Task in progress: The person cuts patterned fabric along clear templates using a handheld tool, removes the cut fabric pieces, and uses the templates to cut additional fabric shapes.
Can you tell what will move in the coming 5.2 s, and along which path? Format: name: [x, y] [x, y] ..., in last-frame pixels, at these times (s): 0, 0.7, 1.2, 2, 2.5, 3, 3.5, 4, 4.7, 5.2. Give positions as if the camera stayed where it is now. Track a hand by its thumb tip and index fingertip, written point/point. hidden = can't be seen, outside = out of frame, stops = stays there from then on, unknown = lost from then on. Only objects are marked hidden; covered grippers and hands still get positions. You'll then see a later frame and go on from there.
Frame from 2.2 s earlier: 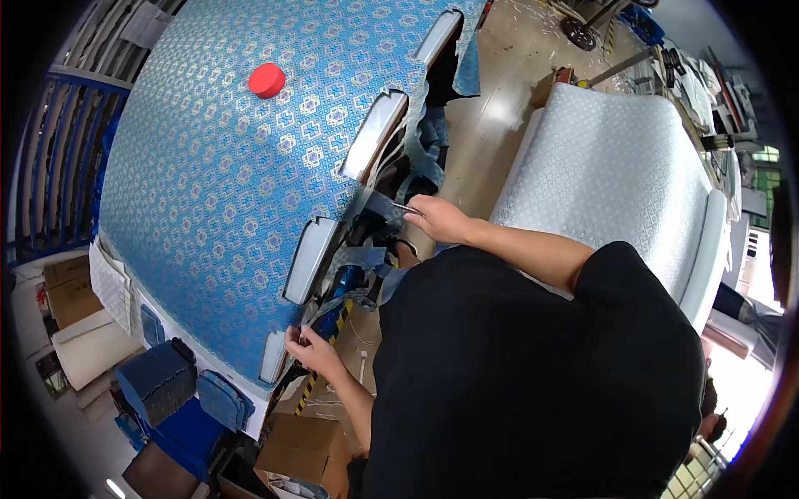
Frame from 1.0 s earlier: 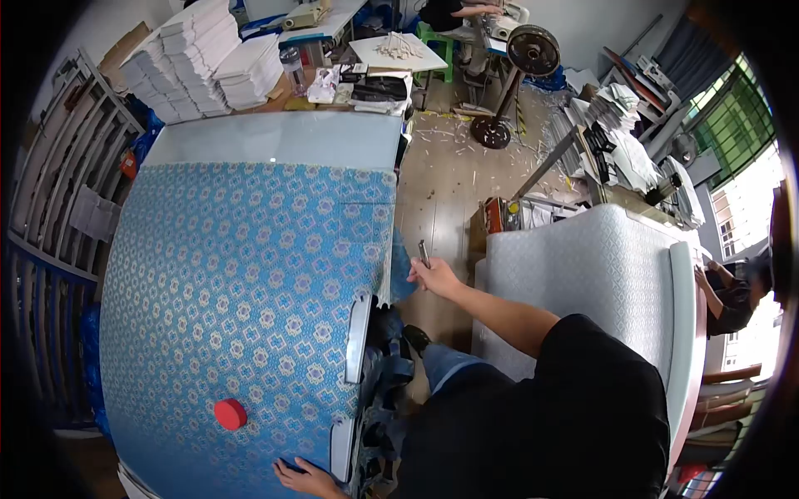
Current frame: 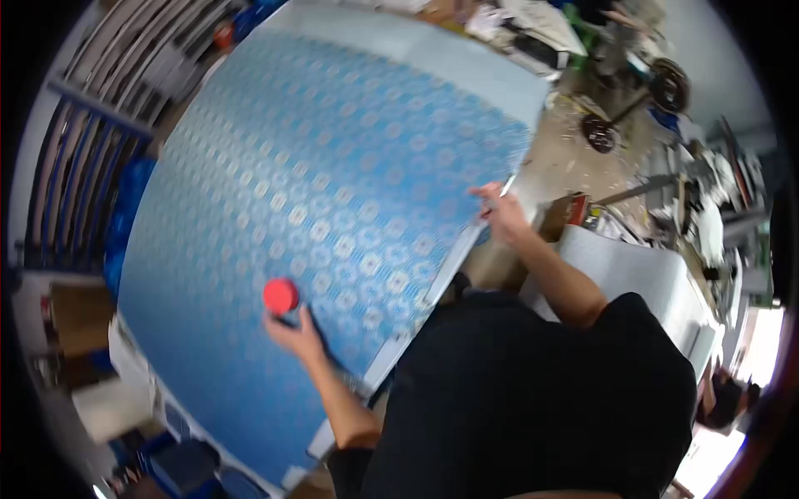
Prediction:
red round weight: [280, 296] [269, 263] [195, 214] stops
grey-handled cutting knife: [502, 193] [475, 209] [477, 208] [458, 183] [471, 245] [473, 204] [466, 186] [459, 205] stops
clear plastic template: [489, 160] [489, 160] [489, 160] [419, 207] [415, 227] [403, 236] stops
left hand: [304, 306]/[267, 310] [282, 270]/[249, 251] [277, 258]/[255, 254] [400, 270]/[370, 277] [400, 274]/[375, 274] [409, 275]/[383, 267] [424, 273]/[391, 268] [425, 272]/[391, 267] unknown
right hand: [490, 186]/[484, 192] [462, 213]/[463, 222] [464, 211]/[461, 219] [459, 199]/[462, 208] [471, 258]/[478, 264] [474, 222]/[466, 218] [463, 217]/[452, 192] [455, 233]/[450, 215] stops

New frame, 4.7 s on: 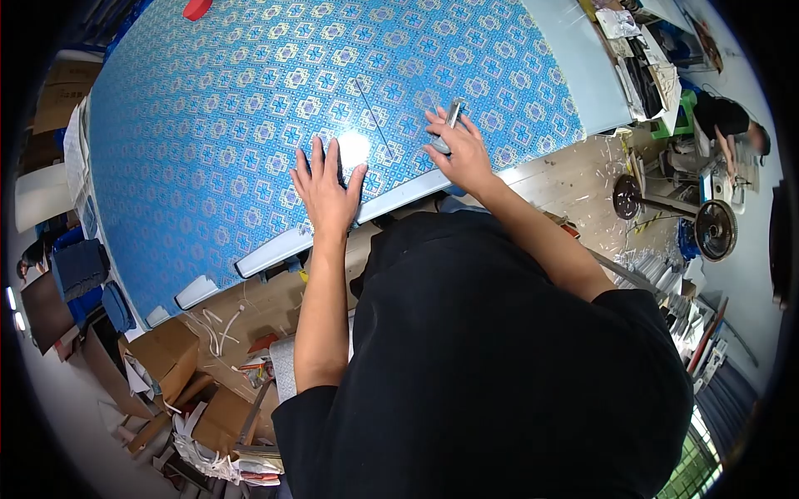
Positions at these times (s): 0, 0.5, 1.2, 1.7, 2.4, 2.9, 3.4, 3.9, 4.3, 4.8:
grey-handled cutting knife: [449, 126] [449, 126] [449, 126] [449, 126] [450, 127] [450, 127] [450, 127] [450, 127] [472, 134] [497, 144]

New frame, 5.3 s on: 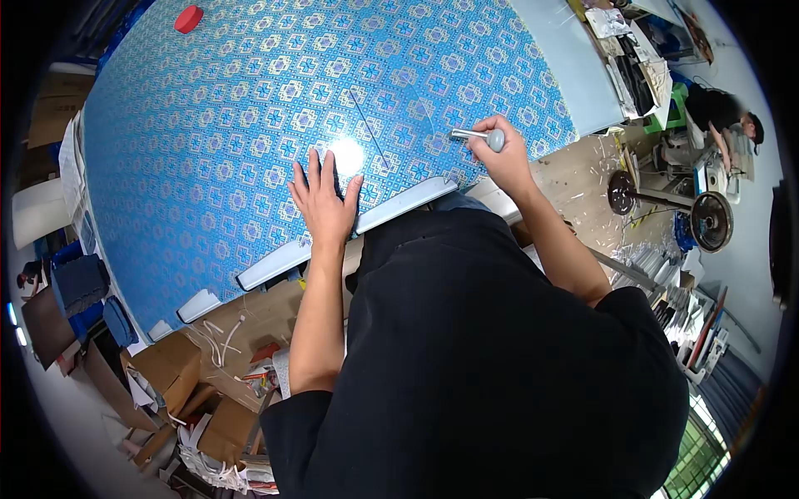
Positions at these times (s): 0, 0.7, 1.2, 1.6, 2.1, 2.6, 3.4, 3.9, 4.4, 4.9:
grey-handled cutting knife: [478, 136] [462, 144] [449, 148] [448, 149] [443, 146] [441, 145] [452, 138] [447, 138] [453, 136] [459, 143]
left hand: [359, 179]/[329, 153] [376, 148]/[362, 121] [407, 146]/[392, 101] [409, 149]/[392, 99] [408, 149]/[393, 100] [409, 149]/[393, 99] [409, 149]/[394, 99] [409, 149]/[394, 99] [408, 148]/[394, 97] [411, 139]/[393, 96]
right hand: [470, 139]/[473, 131] [457, 151]/[460, 141] [444, 156]/[446, 143] [444, 157]/[443, 144] [440, 156]/[441, 142] [436, 153]/[441, 141] [451, 146]/[446, 135] [447, 144]/[445, 134] [447, 145]/[441, 136] [450, 147]/[457, 137]

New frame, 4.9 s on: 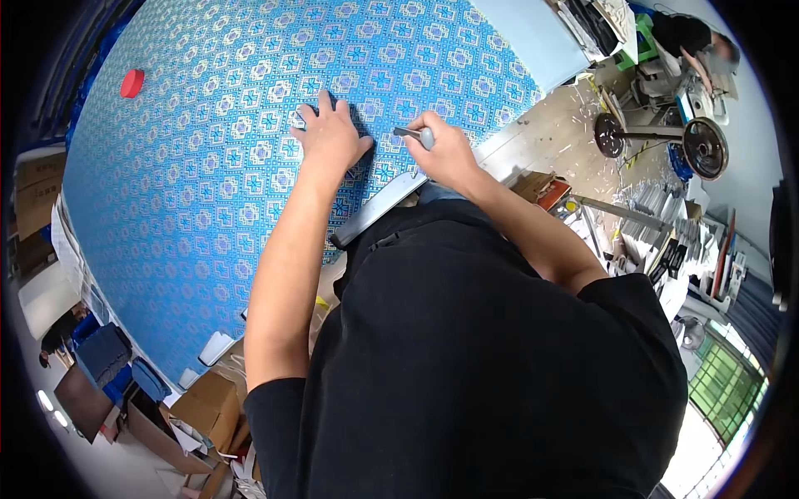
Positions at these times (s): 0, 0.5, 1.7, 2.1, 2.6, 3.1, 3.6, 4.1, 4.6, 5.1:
grey-handled cutting knife: [415, 135] [409, 143] [405, 132] [384, 99] [352, 73] [354, 69] [338, 66] [337, 64] [344, 66] [348, 80]
right hand: [405, 141]/[411, 129] [401, 146]/[410, 137] [394, 134]/[404, 125] [374, 106]/[381, 95] [345, 81]/[346, 68] [352, 80]/[347, 66] [340, 73]/[333, 70] [343, 71]/[333, 72] [340, 79]/[336, 70] [339, 87]/[347, 75]

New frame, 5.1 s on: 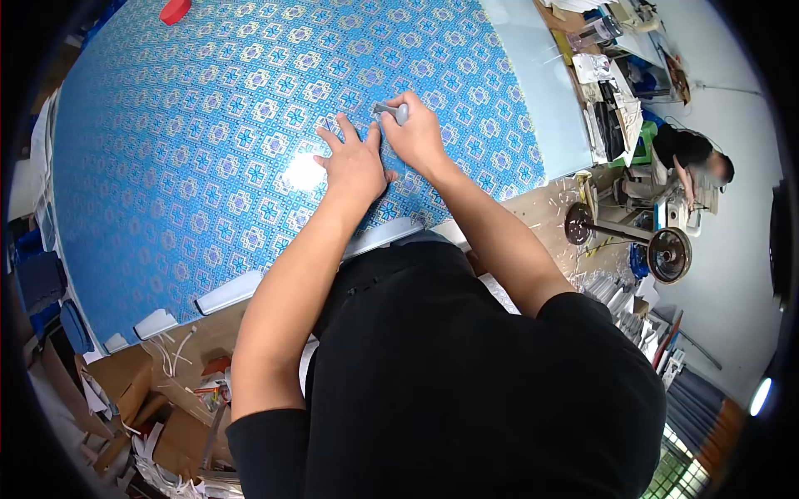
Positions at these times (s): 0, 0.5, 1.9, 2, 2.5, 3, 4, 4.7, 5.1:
grey-handled cutting knife: [392, 111] [384, 107] [364, 92] [344, 96] [270, 132] [327, 87] [412, 185] [411, 187] [398, 194]
left hand: [392, 175]/[376, 122] [392, 174]/[375, 117] [391, 177]/[354, 124] [391, 177]/[355, 124] [391, 178]/[354, 124] [372, 186]/[333, 134] [355, 195]/[326, 139] stops
right hand: [382, 114]/[392, 106] [373, 109]/[386, 100] [366, 103]/[358, 95] [346, 108]/[337, 101] [273, 142]/[262, 136] [322, 99]/[321, 87] [419, 187]/[411, 182] [416, 189]/[410, 184] [399, 200]/[396, 191]

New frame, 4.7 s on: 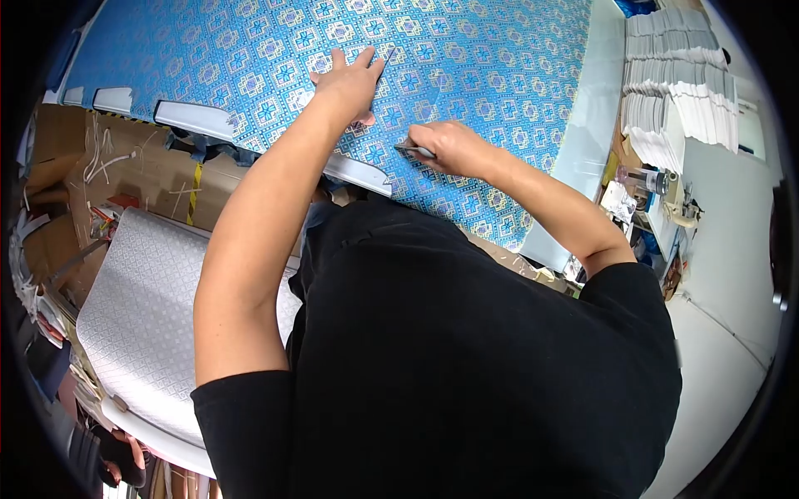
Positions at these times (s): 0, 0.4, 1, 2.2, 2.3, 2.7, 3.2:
grey-handled cutting knife: [415, 150] [400, 145] [380, 137] [315, 115] [308, 118] [296, 115] [302, 95]
left hand: [363, 120]/[383, 63] [364, 119]/[382, 62] [330, 105]/[381, 62] [328, 88]/[383, 64] [320, 88]/[377, 66] [342, 84]/[386, 70] [329, 90]/[380, 69]
right hand: [416, 156]/[417, 144] [396, 151]/[401, 141] [376, 142]/[380, 131] [306, 120]/[310, 110] [297, 124]/[301, 112] [290, 112]/[301, 113] [297, 92]/[308, 94]

